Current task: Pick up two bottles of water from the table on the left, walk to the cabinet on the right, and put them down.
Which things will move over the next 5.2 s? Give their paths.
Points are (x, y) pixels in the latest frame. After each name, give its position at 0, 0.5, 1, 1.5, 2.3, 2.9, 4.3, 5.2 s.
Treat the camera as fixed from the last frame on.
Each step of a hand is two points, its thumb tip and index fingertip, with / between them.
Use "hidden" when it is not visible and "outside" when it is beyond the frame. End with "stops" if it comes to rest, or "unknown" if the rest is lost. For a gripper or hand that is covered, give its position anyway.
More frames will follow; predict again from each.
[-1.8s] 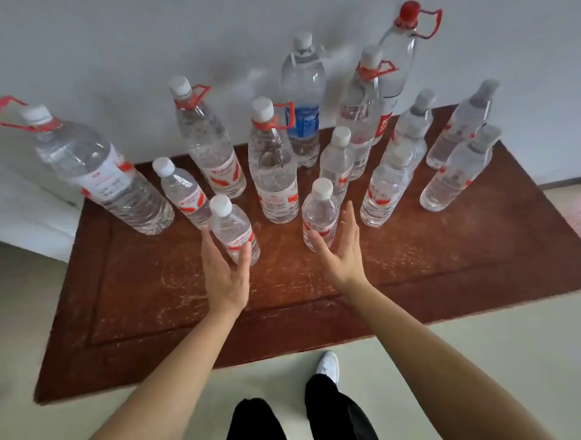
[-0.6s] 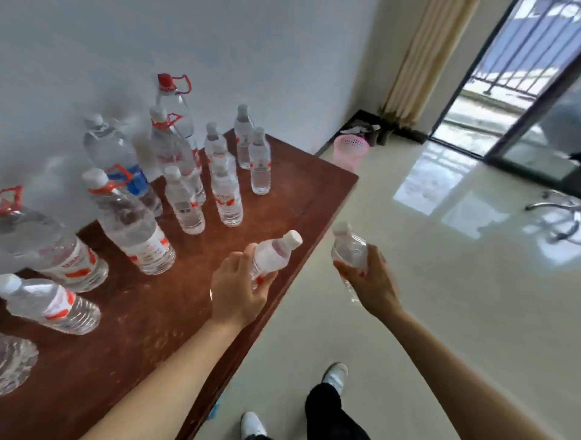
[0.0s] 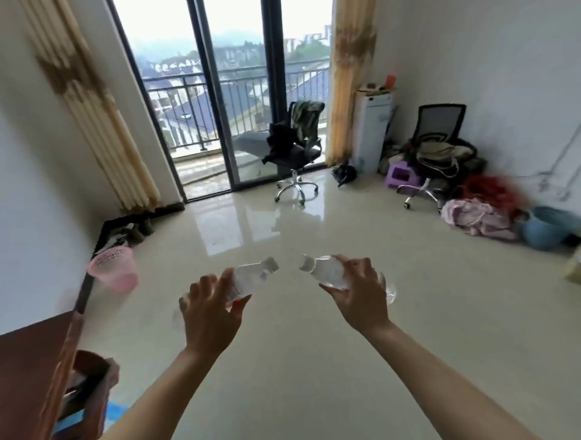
small water bottle with white cap and red-white label: (229, 290) (492, 255) outside outside outside outside outside hidden
small water bottle with white cap and red-white label: (350, 277) outside outside hidden hidden outside outside hidden
left hand: (246, 296)/(230, 277) (518, 272)/(506, 245) outside outside outside outside outside outside
right hand: (320, 286)/(333, 259) outside outside outside unknown

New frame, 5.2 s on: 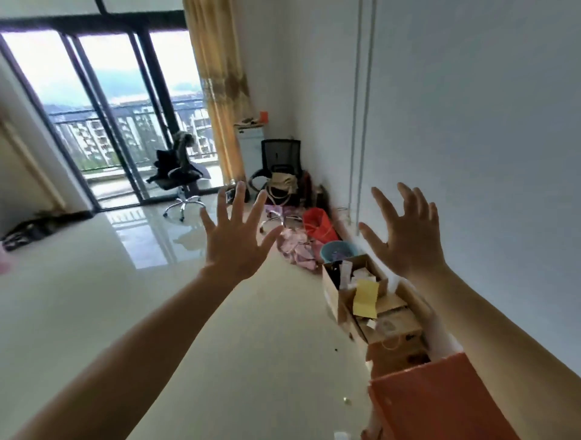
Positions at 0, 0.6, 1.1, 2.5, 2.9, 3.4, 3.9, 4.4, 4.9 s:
left hand: (279, 227)/(260, 195) outside outside outside outside outside outside outside outside
right hand: (363, 224)/(377, 193) outside outside outside outside outside outside outside outside

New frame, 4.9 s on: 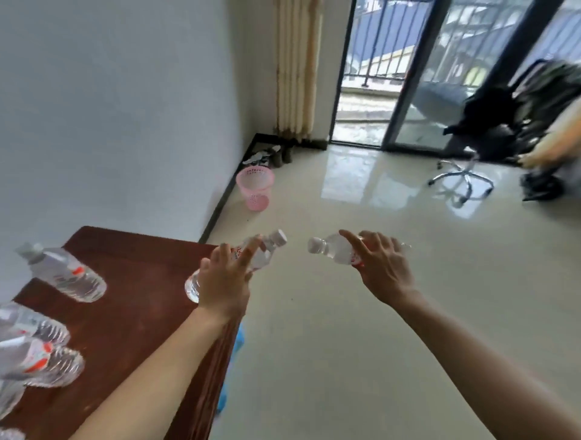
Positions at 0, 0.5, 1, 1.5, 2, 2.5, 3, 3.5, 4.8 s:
small water bottle with white cap and red-white label: (236, 265) outside outside hidden hidden hidden hidden hidden hidden
small water bottle with white cap and red-white label: (354, 249) outside outside hidden hidden hidden hidden hidden hidden
left hand: (251, 280)/(256, 236) outside outside unknown
right hand: (355, 269)/(343, 233) outside outside unknown

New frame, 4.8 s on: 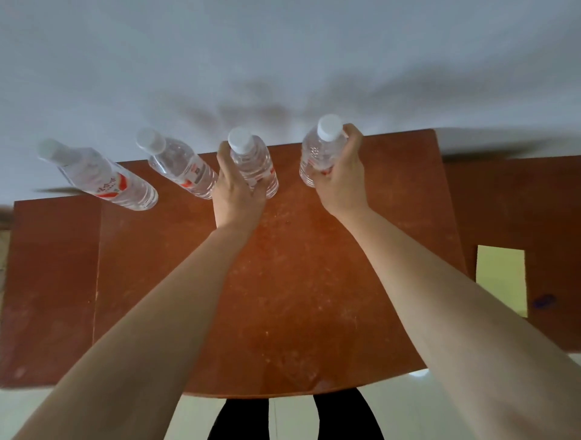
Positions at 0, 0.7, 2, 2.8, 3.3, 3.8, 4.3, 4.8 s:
left hand: (266, 180)/(227, 146) (217, 315)/(189, 284) unknown
right hand: (308, 171)/(338, 133) (298, 282)/(307, 234) unknown

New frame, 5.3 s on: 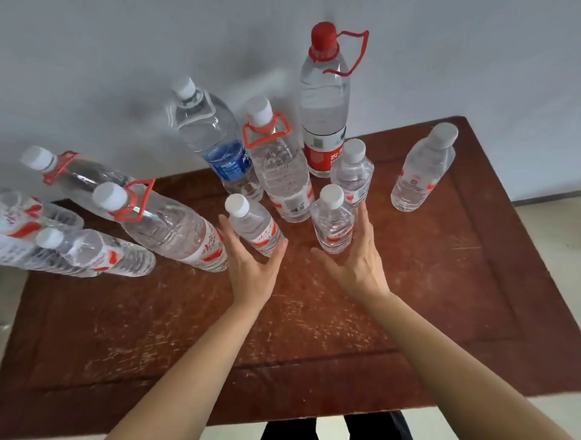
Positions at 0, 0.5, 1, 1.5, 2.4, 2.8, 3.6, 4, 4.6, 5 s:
small water bottle with white cap and red-white label: (255, 226) (254, 232) (407, 327) hidden hidden hidden hidden hidden hidden hidden
small water bottle with white cap and red-white label: (332, 220) (334, 228) outside hidden hidden hidden hidden hidden hidden hidden
left hand: (284, 238)/(222, 212) (275, 239)/(223, 209) (410, 358)/(421, 289) unknown
right hand: (314, 251)/(364, 199) (315, 247)/(354, 209) outside unknown

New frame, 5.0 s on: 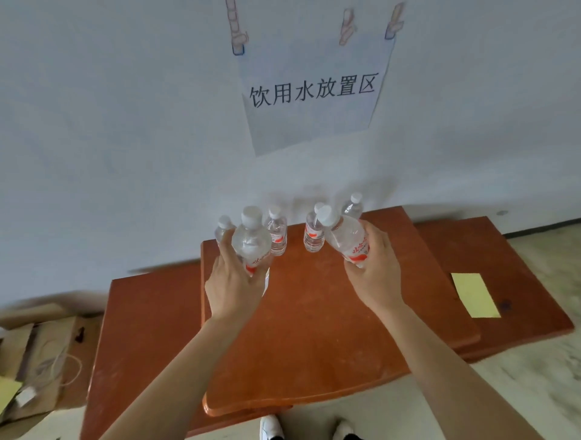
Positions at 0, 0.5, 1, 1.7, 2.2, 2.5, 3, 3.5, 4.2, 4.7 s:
small water bottle with white cap and red-white label: (251, 247) (258, 247) (261, 247) (286, 279) hidden hidden hidden hidden hidden hidden
small water bottle with white cap and red-white label: (347, 237) (304, 246) (302, 243) (334, 236) hidden hidden hidden hidden hidden hidden
left hand: (271, 256)/(233, 230) (268, 256)/(248, 240) (266, 256)/(244, 240) outside unknown
right hand: (343, 258)/(358, 222) (294, 256)/(311, 237) (293, 255)/(311, 234) (122, 199)/(115, 141) unknown

